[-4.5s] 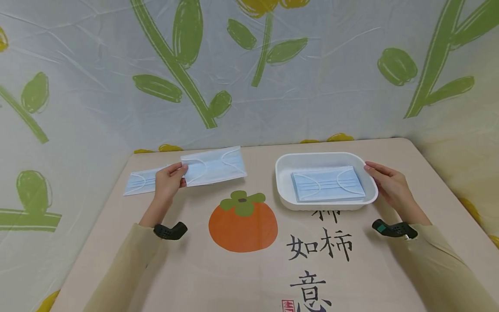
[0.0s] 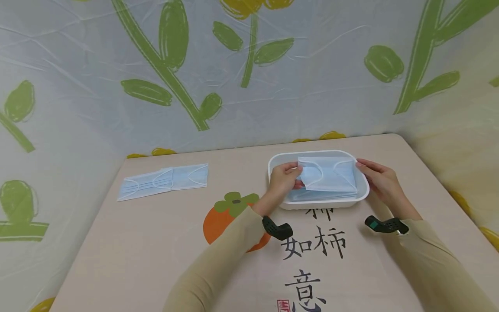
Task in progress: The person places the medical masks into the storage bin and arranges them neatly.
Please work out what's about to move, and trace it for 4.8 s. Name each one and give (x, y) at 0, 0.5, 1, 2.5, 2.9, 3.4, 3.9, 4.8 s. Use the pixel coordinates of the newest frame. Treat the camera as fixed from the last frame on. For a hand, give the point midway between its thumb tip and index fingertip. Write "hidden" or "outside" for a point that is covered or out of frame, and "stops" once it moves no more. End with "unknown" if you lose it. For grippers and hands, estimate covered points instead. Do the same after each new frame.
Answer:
light blue medical mask: (327, 174) (326, 178) (323, 178) (321, 181) stops
left hand: (309, 166) (308, 168) (303, 168) (295, 171) (287, 167) (273, 168) (253, 176) (211, 188)

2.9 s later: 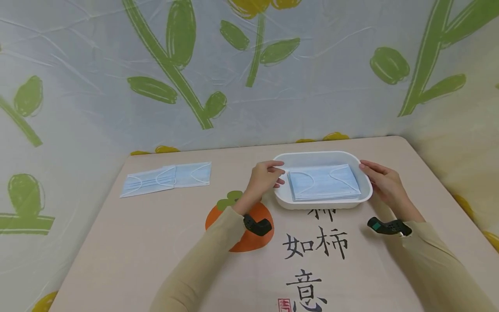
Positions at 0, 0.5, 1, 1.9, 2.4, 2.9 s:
left hand: (291, 167) (277, 167) (256, 176) (214, 186) (194, 184) (175, 178)

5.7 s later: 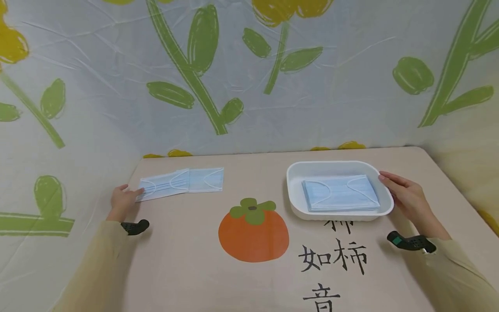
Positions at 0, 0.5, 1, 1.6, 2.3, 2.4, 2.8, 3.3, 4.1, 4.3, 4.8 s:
light blue medical mask: (164, 185) (164, 184) (165, 184) (164, 186) (164, 183) (163, 181) (169, 180) (189, 182) (219, 188) (228, 190) (245, 188)
left hand: (140, 189) (145, 190) (146, 190) (143, 188) (145, 187) (144, 186) (148, 184) (167, 184) (197, 187) (205, 188) (221, 185)

